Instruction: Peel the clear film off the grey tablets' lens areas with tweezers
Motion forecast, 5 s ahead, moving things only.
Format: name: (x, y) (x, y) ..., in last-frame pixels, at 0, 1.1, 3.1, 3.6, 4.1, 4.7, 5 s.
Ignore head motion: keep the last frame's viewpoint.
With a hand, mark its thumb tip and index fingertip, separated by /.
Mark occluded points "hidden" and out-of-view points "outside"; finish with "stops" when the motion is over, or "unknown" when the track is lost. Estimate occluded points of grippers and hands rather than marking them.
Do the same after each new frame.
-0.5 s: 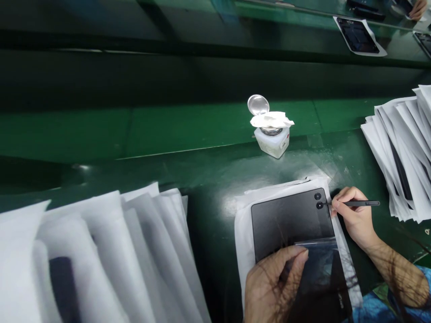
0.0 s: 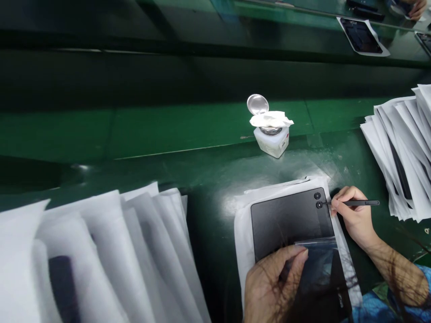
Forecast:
black tweezers: (354, 204) (339, 216) (316, 128) (282, 126) (333, 206) (338, 218) (337, 218)
clear plastic film sheet: (317, 264) (317, 266) hidden hidden (320, 252) (320, 262) (321, 264)
small white wiping cloth: (271, 119) (271, 119) (271, 119) (273, 122) (313, 190) (314, 203) (313, 205)
grey tablet on white sleeve: (298, 251) (298, 251) hidden outside stops
right hand: (332, 202)/(342, 205) (323, 212)/(317, 206) (294, 118)/(292, 119) (274, 120)/(271, 127) (317, 189)/(316, 197) (312, 204)/(312, 211) (313, 208)/(313, 215)

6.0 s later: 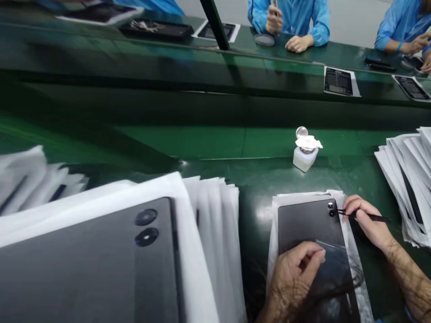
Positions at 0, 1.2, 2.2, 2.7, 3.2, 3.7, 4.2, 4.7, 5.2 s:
black tweezers: (362, 215) (377, 234) (359, 203) (359, 203) (359, 203) (371, 212) (357, 243) (368, 231) (367, 233)
left hand: (318, 251)/(324, 259) (323, 245)/(320, 250) (319, 250)/(325, 253) (321, 250)/(326, 254) (321, 250)/(327, 252) (321, 250)/(327, 256) (322, 247)/(326, 244) (324, 251)/(328, 258) (322, 251)/(327, 257)
right hand: (360, 213)/(349, 217) (360, 251)/(368, 252) (340, 199)/(347, 205) (339, 199)/(347, 205) (339, 198)/(347, 205) (354, 207)/(349, 203) (344, 242)/(332, 224) (343, 241)/(353, 239) (341, 241)/(351, 244)

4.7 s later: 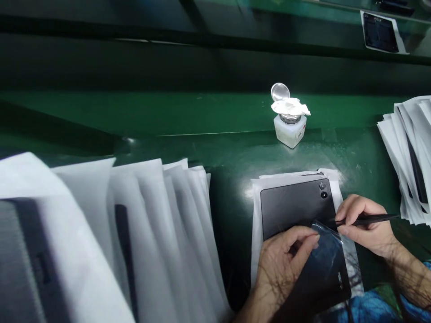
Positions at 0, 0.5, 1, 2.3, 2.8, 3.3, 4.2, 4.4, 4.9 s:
black tweezers: (365, 220) (363, 222) (364, 199) (358, 199) (354, 220) (342, 212) (339, 191) (342, 187) (356, 187)
right hand: (335, 230)/(346, 230) (332, 229)/(344, 234) (339, 200)/(351, 203) (334, 193)/(344, 199) (340, 206)/(327, 198) (330, 207)/(319, 196) (329, 184)/(316, 181) (335, 180)/(321, 174) (345, 180)/(334, 170)

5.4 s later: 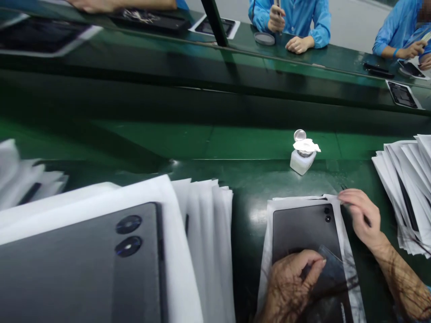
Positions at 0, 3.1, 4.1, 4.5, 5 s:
black tweezers: (360, 214) (344, 211) (339, 222) (342, 212) (337, 219)
small white wiping cloth: (306, 145) (325, 198) (321, 210) (324, 205) (318, 212)
right hand: (349, 206)/(334, 201) (328, 199)/(326, 201) (323, 214)/(323, 219) (325, 207)/(324, 210) (323, 214)/(323, 218)

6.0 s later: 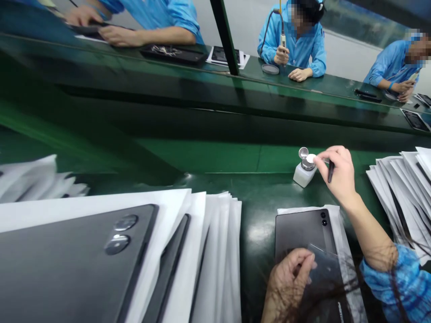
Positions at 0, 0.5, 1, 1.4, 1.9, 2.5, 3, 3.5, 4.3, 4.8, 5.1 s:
black tweezers: (331, 169) (351, 216) (355, 241) (354, 244) (356, 247) (351, 216) (349, 217) (349, 218) (349, 217) (356, 217) (359, 240)
clear plastic film sheet: (323, 267) (324, 269) (324, 273) stops
left hand: (310, 257)/(313, 263) (311, 257)/(314, 264) (313, 258)/(314, 266) (313, 260)/(315, 268) (313, 261)/(316, 270) (313, 262)/(316, 273) (313, 263)/(317, 274) (313, 263)/(316, 274) (313, 263)/(317, 274) stops
right hand: (315, 160)/(315, 166) (350, 211)/(342, 214) (338, 251)/(343, 248) (334, 251)/(341, 253) (336, 253)/(343, 256) (335, 212)/(343, 217) (332, 213)/(340, 217) (332, 213)/(340, 218) (332, 213)/(339, 218) (339, 219)/(346, 220) (340, 254)/(349, 254)

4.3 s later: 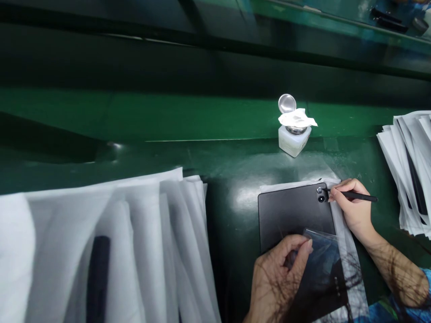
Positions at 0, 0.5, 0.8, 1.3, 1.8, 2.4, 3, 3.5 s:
black tweezers: (352, 195) (362, 195) (364, 226) (363, 225) (361, 200) (355, 200) (354, 200) (351, 218)
right hand: (331, 189)/(339, 195) (340, 196)/(349, 199) (339, 239)/(351, 243) (336, 236)/(348, 240) (340, 204)/(351, 208) (332, 196)/(342, 203) (333, 196)/(341, 203) (337, 210)/(326, 203)

